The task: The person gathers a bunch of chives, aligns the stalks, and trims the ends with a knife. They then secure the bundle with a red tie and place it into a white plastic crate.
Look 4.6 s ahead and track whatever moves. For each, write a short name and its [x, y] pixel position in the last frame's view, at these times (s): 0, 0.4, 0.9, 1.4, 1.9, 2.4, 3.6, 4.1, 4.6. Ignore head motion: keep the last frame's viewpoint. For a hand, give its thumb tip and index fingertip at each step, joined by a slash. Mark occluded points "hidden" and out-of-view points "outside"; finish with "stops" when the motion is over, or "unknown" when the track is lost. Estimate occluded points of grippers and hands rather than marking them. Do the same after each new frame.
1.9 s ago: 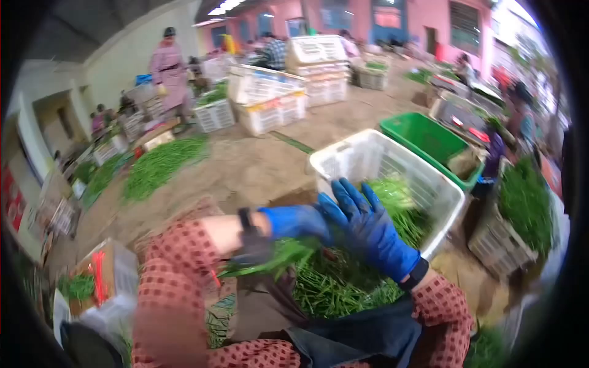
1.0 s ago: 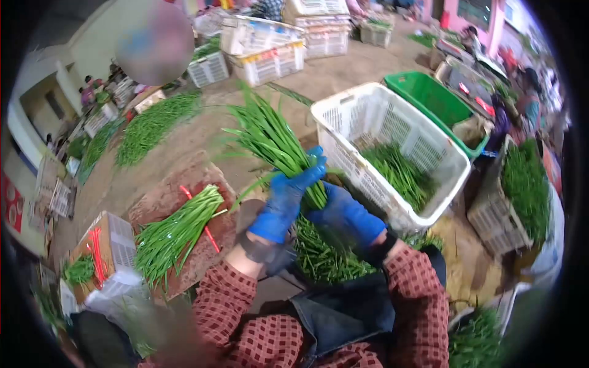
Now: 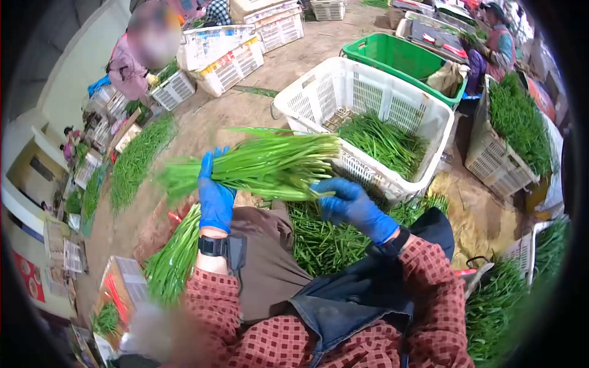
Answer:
bunch of green chives: [253, 167] [240, 173] [250, 176] [233, 182] [237, 188] [233, 187] [232, 204] [219, 191] [223, 189]
left hand: [207, 155]/[215, 150] [186, 171]/[193, 172] [192, 164]/[200, 159] [175, 169]/[187, 182] [182, 178]/[195, 184] [169, 181]/[184, 196] [174, 189]/[187, 204] [169, 182]/[181, 196] [164, 188]/[177, 198]
right hand: [323, 204]/[315, 190] [346, 179]/[337, 166] [308, 206]/[304, 212] [321, 197]/[319, 172] [336, 159]/[326, 164] [291, 204]/[286, 192] [321, 156]/[322, 157] [285, 201]/[283, 187] [329, 195]/[334, 177]

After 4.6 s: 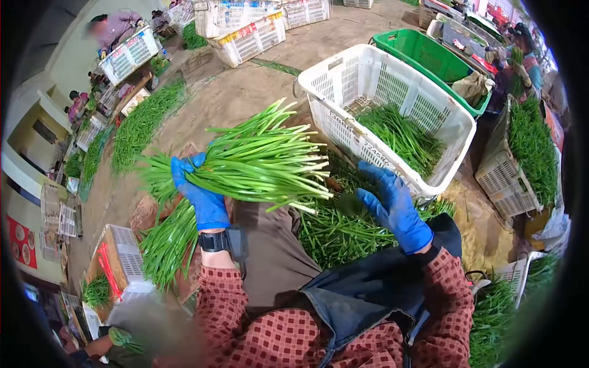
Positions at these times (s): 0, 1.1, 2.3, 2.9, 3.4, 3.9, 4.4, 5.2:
bunch of green chives: [241, 167] [245, 169] [261, 170] [258, 172] [253, 181] [260, 196] [262, 192] [253, 185]
left hand: [174, 160]/[187, 172] [189, 151]/[199, 161] [196, 153]/[208, 170] [188, 151]/[201, 171] [180, 149]/[192, 166] [185, 146]/[198, 166] [203, 165]/[213, 185] [188, 147]/[201, 171]
right hand: [361, 189]/[367, 171] [362, 193]/[365, 167] [323, 192]/[319, 184] [344, 172]/[346, 147] [366, 166]/[362, 167] [358, 175]/[353, 170] [344, 175]/[336, 177] [328, 187]/[326, 184]

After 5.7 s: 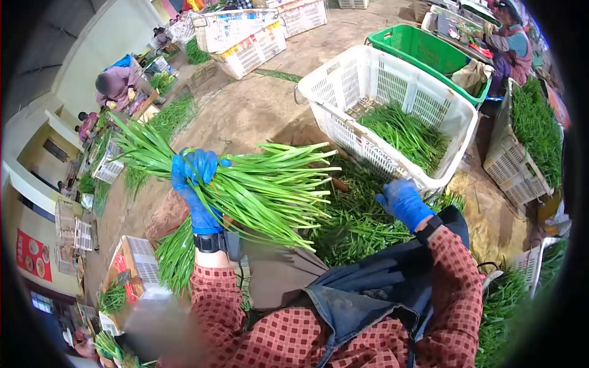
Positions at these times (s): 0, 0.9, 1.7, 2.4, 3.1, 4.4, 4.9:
bunch of green chives: [235, 182] [251, 177] [270, 96] [276, 171] [244, 189] [251, 193] [251, 190]
left hand: [176, 158]/[186, 176] [202, 140]/[213, 163] [302, 88]/[304, 101] [256, 145]/[268, 123] [202, 168]/[202, 155] [218, 175]/[223, 164] [216, 178]/[218, 166]
right hand: [380, 196]/[384, 189] [330, 168]/[325, 164] [304, 169]/[321, 123] [355, 178]/[340, 163] [355, 168]/[362, 169] [318, 162]/[319, 161] [307, 193]/[302, 181]

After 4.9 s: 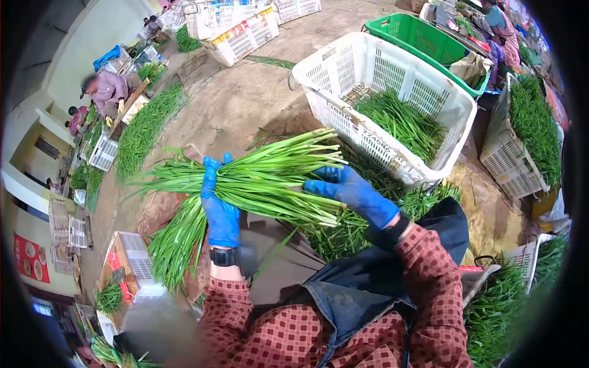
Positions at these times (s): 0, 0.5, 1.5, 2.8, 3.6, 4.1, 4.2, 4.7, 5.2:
bunch of green chives: [247, 182] [242, 185] [251, 187] [251, 185] [251, 181] [253, 179] [251, 178] [252, 173] [253, 171]
left hand: [209, 170]/[210, 158] [205, 182]/[197, 171] [217, 188]/[213, 179] [220, 179]/[218, 166] [222, 168]/[225, 161] [222, 167]/[225, 163] stops
right hand: [308, 186]/[301, 173] [347, 168]/[344, 166] [357, 175]/[356, 168] [332, 192]/[325, 183] [335, 164]/[334, 157] [295, 189]/[295, 185] [302, 178]/[305, 177] [353, 178]/[354, 170] [306, 179]/[301, 169]

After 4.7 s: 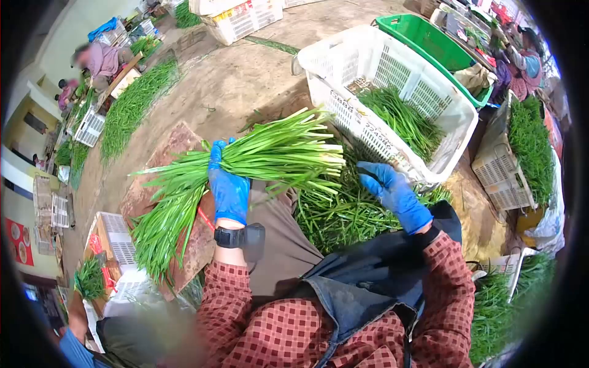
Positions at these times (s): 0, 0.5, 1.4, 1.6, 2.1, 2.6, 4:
bunch of green chives: [253, 158] [254, 157] [254, 157] [254, 158] [248, 150] [255, 148] [270, 147]
left hand: [216, 148]/[222, 146] [216, 146]/[223, 143] [214, 146]/[221, 140] [216, 146]/[222, 142] [206, 146]/[212, 141] [210, 139]/[216, 135] [222, 135]/[232, 134]
right hand: [362, 174]/[361, 165] [318, 171]/[311, 160] [332, 169]/[330, 178] [326, 218]/[347, 222] [361, 176]/[358, 183] [355, 182]/[356, 179] [345, 180]/[338, 169]

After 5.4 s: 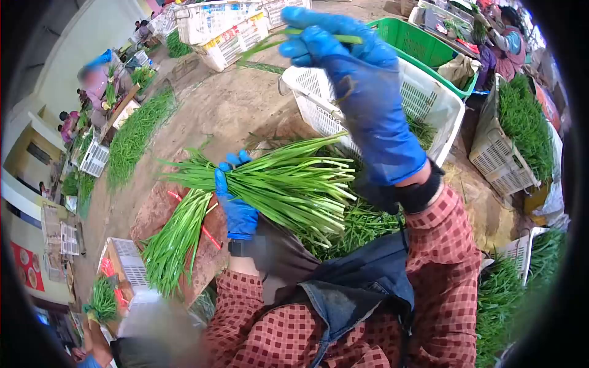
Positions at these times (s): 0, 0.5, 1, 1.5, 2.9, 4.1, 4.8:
bunch of green chives: [267, 184] [244, 184] [248, 194] [237, 196] [217, 176] [228, 168] [201, 167]
left hand: [219, 172]/[226, 171] [202, 180]/[205, 168] [191, 182]/[197, 178] [193, 182]/[200, 183] [173, 179]/[172, 170] [187, 163]/[188, 153] [160, 173]/[162, 166]
right hand: [316, 32]/[297, 19] [294, 206]/[282, 191] [319, 194]/[313, 182] [363, 175]/[360, 182] [376, 198]/[373, 190] [304, 171]/[302, 168] [375, 196]/[380, 188]

